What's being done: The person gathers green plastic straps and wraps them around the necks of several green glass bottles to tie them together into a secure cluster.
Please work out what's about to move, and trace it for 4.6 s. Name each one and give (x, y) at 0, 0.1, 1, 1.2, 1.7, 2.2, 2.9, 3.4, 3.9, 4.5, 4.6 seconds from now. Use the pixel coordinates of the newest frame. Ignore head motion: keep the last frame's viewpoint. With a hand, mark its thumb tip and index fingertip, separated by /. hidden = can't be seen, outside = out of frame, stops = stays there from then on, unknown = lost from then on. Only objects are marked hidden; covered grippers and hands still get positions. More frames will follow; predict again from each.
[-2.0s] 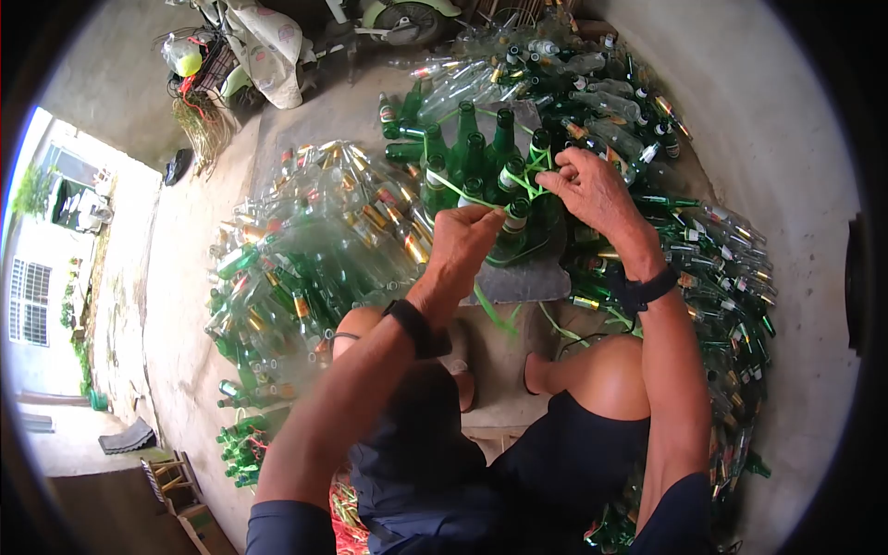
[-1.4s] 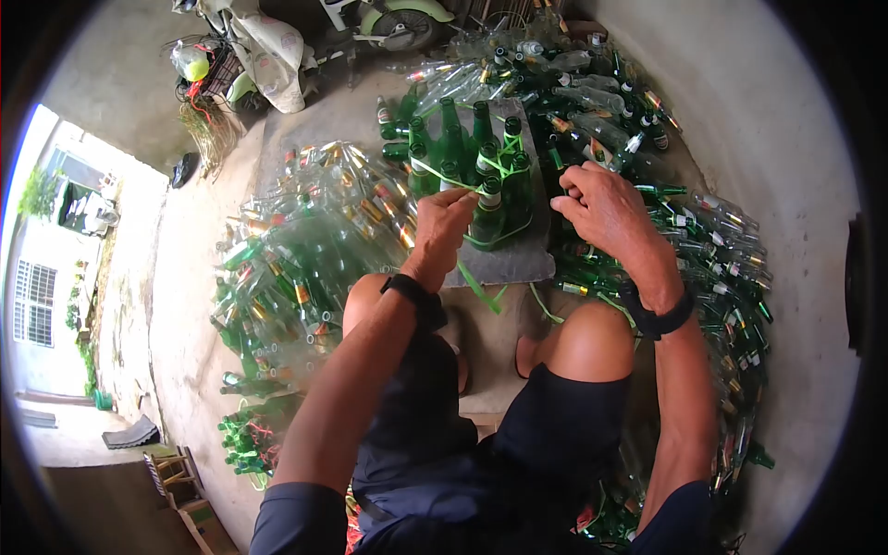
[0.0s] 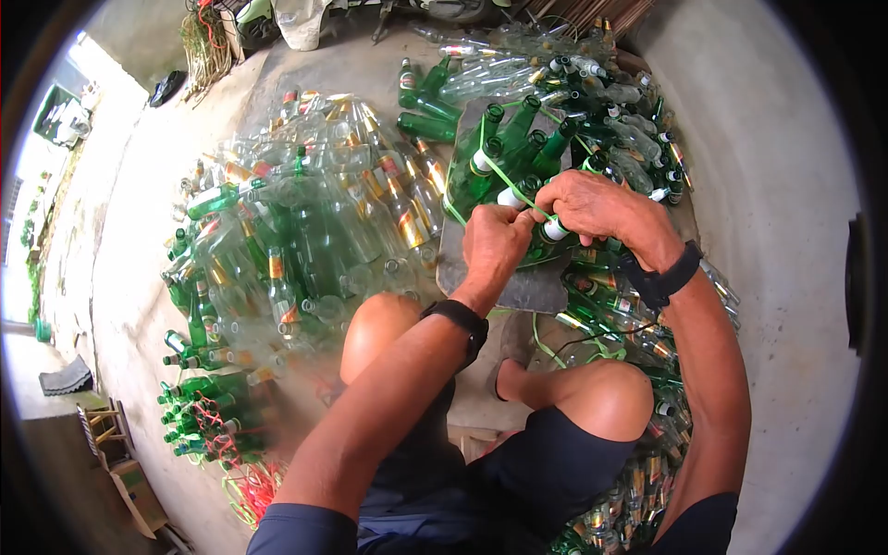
green plastic strap: (524, 200) (526, 202) (555, 209) (562, 206) (563, 203) (560, 199) (543, 211) (536, 206) (533, 203) (544, 200) (541, 198)
cluster of green glass bottles: (511, 173) (511, 173) (511, 173) (511, 173) (511, 173) (511, 173) (511, 173) (522, 177) (526, 179) (535, 180) (538, 180)
left hand: (535, 214)/(519, 232) (535, 213)/(521, 230) (542, 211)/(539, 221) (543, 211)/(541, 219) (545, 212)/(549, 215) (546, 212)/(553, 214) (535, 210)/(538, 221) (526, 205)/(525, 216) (520, 202)/(510, 209) (538, 170)/(531, 171) (540, 165)/(536, 166)
right hand: (561, 213)/(551, 218) (560, 207)/(547, 206) (594, 199)/(600, 193) (594, 191)/(604, 187) (595, 169)/(594, 166) (585, 159)/(583, 157) (578, 164)/(573, 168) (559, 213)/(575, 178) (562, 213)/(577, 180) (558, 216)/(574, 188) (558, 216)/(574, 190)

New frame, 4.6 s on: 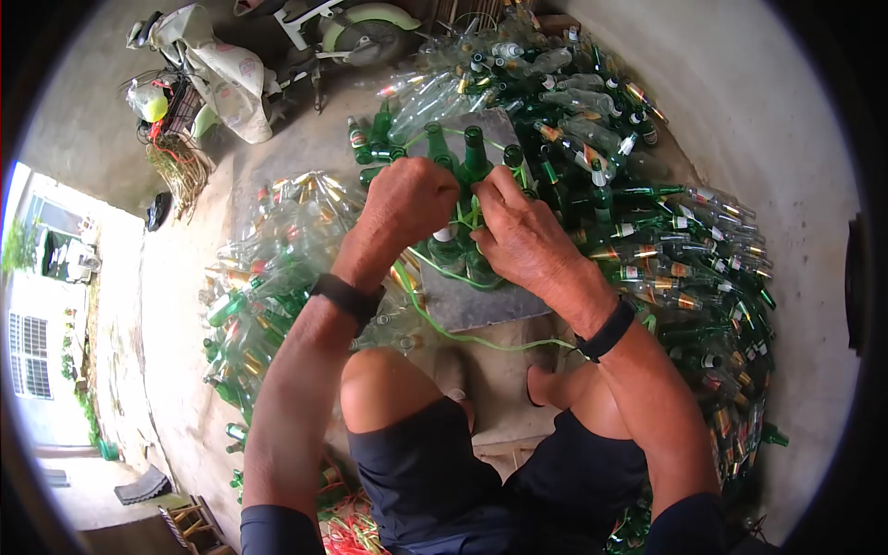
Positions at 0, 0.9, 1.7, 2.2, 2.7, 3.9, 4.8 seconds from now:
green plastic strap: (463, 221) (450, 223) (425, 220) (417, 218) (422, 211) (430, 200) (422, 208)
cluster of green glass bottles: (463, 201) (459, 205) (444, 209) (418, 211) (408, 212) stops
left hand: (448, 192)/(448, 192) (420, 207)/(419, 207) (420, 225)/(421, 223) (418, 226)/(424, 227) (420, 215)/(421, 238) (422, 210)/(427, 235) (405, 217)/(417, 226)
right hand: (484, 231)/(485, 201) (486, 228)/(494, 206) (480, 235)/(494, 219) (456, 195)/(433, 199) (461, 197)/(431, 214) (455, 148)/(466, 139) (456, 153)/(456, 163)

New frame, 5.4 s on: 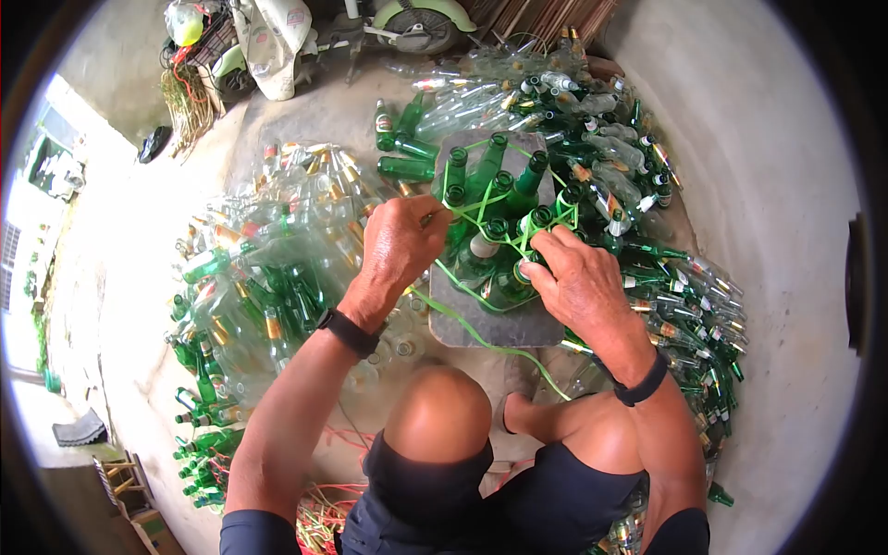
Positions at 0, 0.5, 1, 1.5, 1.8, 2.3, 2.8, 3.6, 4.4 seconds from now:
green plastic strap: (463, 216) (463, 218) (473, 209) (470, 206) (467, 207) (482, 232) (513, 253) (491, 272) (484, 257)
cluster of green glass bottles: (502, 218) (510, 222) (514, 216) (506, 211) (506, 214) (513, 223) (516, 227) (503, 236) (493, 234)
left hand: (440, 214)/(437, 214) (430, 205)/(427, 205) (457, 183)/(454, 183) (469, 175)/(465, 175) (456, 174)/(458, 176) (455, 214)/(450, 218) (495, 262)/(486, 266) (483, 288)/(486, 277) (483, 260)/(475, 282)
right hand: (530, 269)/(543, 252) (531, 268)/(543, 253) (531, 271)/(540, 254) (527, 270)/(533, 255) (530, 270)/(539, 254) (567, 248)/(575, 232) (567, 238)/(566, 224) (525, 275)/(529, 251) (518, 267)/(494, 253)

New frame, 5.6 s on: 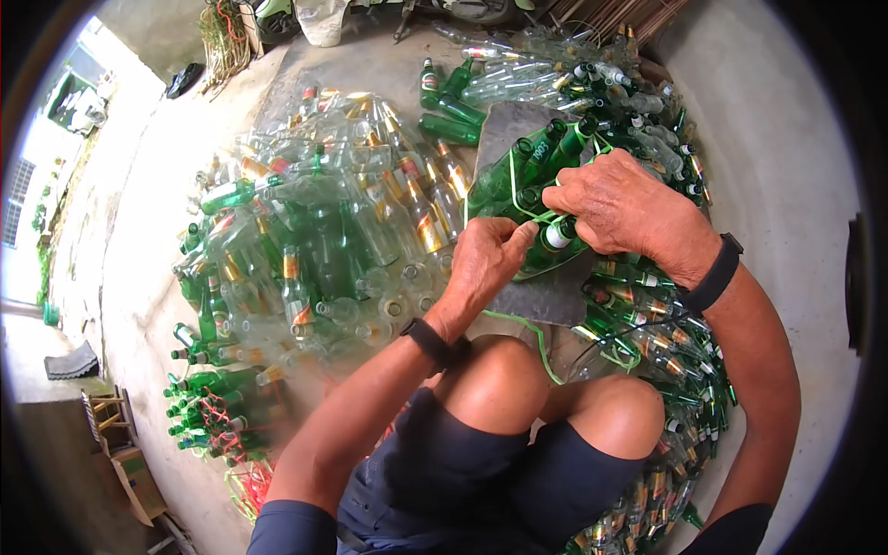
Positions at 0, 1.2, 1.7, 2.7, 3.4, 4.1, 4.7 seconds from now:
green plastic strap: (541, 219) (559, 208) (553, 209) (533, 217) (523, 215) (527, 209) (514, 205)
cluster of green glass bottles: (534, 197) (534, 197) (534, 197) (551, 195) stops
left hand: (531, 226)/(519, 248) (541, 219)/(545, 235) (542, 217)/(550, 237) (519, 225)/(516, 242) (504, 227)/(497, 230) (510, 211)/(498, 216) (515, 174)/(512, 173)
right hand: (577, 216)/(574, 207) (588, 165)/(593, 165) (571, 157)/(578, 156) (554, 227)/(572, 222) (538, 224)/(556, 222) (545, 214)/(560, 221) (546, 218)/(557, 215)

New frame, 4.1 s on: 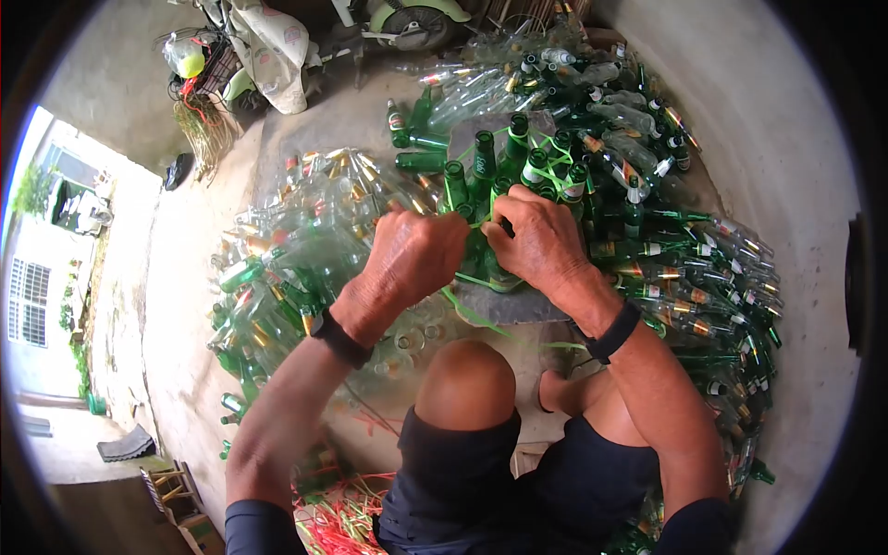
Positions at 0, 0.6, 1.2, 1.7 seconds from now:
green plastic strap: (473, 226) (469, 224) (476, 221) (498, 239)
left hand: (457, 233)/(449, 240) (460, 196)/(459, 195) (452, 201)/(450, 213) (482, 232)/(486, 256)
right hand: (495, 224)/(510, 226) (497, 227)/(506, 222) (501, 241)/(518, 226) (537, 240)/(548, 222)

